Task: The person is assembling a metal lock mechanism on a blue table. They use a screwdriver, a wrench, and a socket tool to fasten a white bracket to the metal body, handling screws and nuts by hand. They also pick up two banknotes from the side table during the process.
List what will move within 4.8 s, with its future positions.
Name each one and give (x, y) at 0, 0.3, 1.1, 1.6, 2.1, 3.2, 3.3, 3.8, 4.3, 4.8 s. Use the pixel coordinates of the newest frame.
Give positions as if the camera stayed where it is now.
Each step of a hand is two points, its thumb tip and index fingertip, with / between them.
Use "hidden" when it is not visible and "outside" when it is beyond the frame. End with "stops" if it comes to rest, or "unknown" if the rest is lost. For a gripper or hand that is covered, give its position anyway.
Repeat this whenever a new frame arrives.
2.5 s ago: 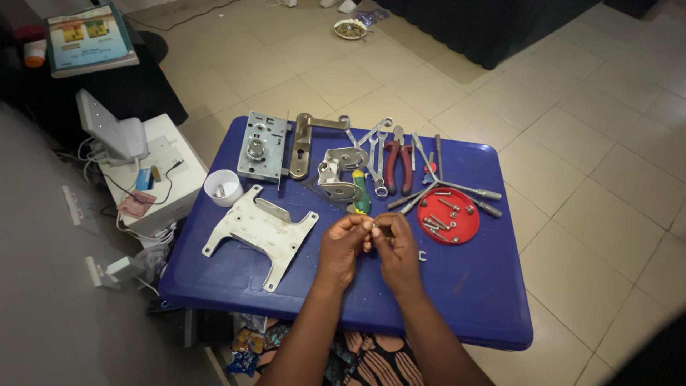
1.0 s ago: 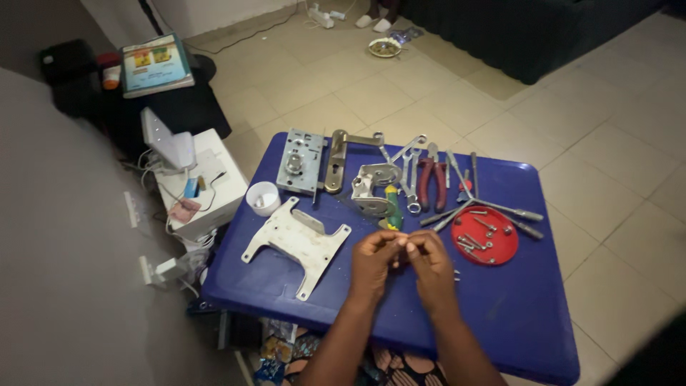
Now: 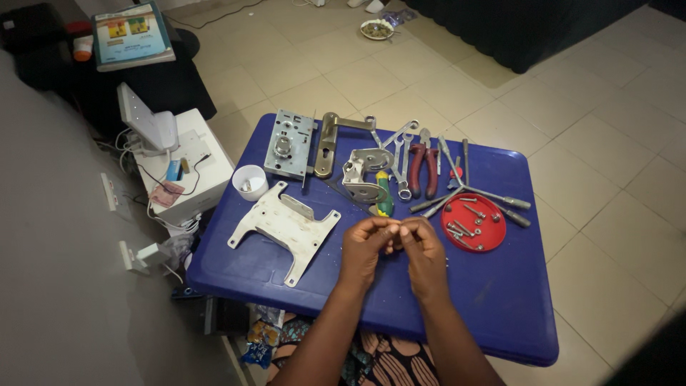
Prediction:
left hand: (394, 227)/(396, 223) (394, 227)/(396, 222) (394, 227)/(396, 223) (394, 228)/(397, 222) (403, 231)/(408, 223) (399, 225)/(398, 209) (389, 218)/(391, 206) (358, 206)/(371, 199) (347, 208)/(363, 208) (349, 209)/(364, 209)
right hand: (402, 228)/(396, 233) (403, 229)/(396, 232) (404, 227)/(396, 232) (403, 229)/(397, 230) (414, 224)/(398, 229) (449, 224)/(450, 222) (466, 221)/(468, 217) (472, 225)/(479, 215) (378, 201)/(387, 178) (376, 196)/(372, 183)

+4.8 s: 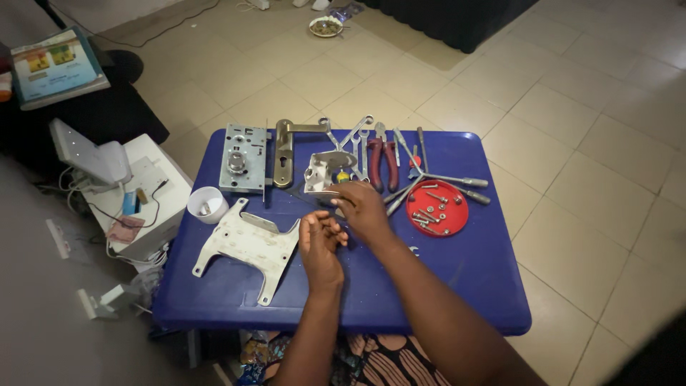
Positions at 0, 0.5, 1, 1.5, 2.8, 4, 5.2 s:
white metal swivel bracket: (329, 177) (360, 157) (340, 178) (327, 187) stops
silver Y-shaped socket wrench: (423, 176) (423, 176) (423, 176) (423, 176) (430, 156) (438, 139) (443, 142)
left hand: (310, 218)/(326, 215) (319, 210)/(317, 202) (317, 194)/(315, 162) (294, 193)/(319, 170) (290, 191)/(315, 175) stops
right hand: (335, 200)/(329, 188) (358, 184)/(356, 172) (345, 201)/(341, 187) (414, 161)/(412, 154) (431, 160)/(432, 157) (446, 129)/(427, 117) (453, 132)/(437, 131)

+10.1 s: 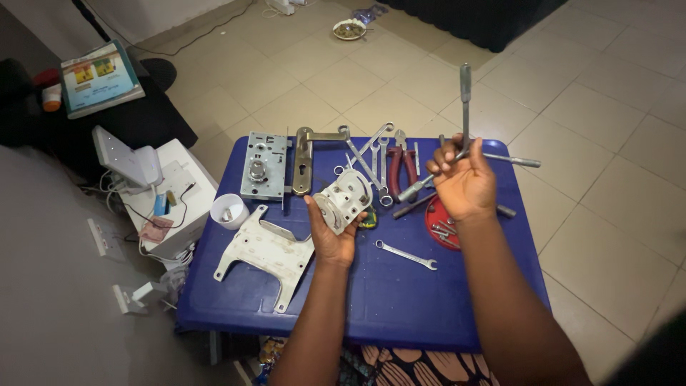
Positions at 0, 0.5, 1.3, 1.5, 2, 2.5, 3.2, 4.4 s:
white metal swivel bracket: (343, 200) (344, 201) (346, 202) (345, 201) (347, 201) (347, 204) (360, 209) (358, 214)
silver Y-shaped socket wrench: (465, 152) (459, 156) (455, 157) (454, 156) (450, 158) (426, 182) (424, 186) (418, 196)
left hand: (303, 202)/(336, 187) (304, 201)/(335, 186) (307, 200)/(337, 184) (308, 200)/(337, 183) (308, 199)/(336, 181) (305, 211)/(329, 176) (335, 204)/(341, 180) (322, 198)/(347, 183)
right hand: (481, 139)/(458, 143) (471, 143)/(451, 148) (467, 144)/(444, 148) (466, 144)/(442, 149) (458, 147)/(436, 153) (413, 181)/(407, 188) (406, 189)/(404, 185) (389, 187)/(396, 190)

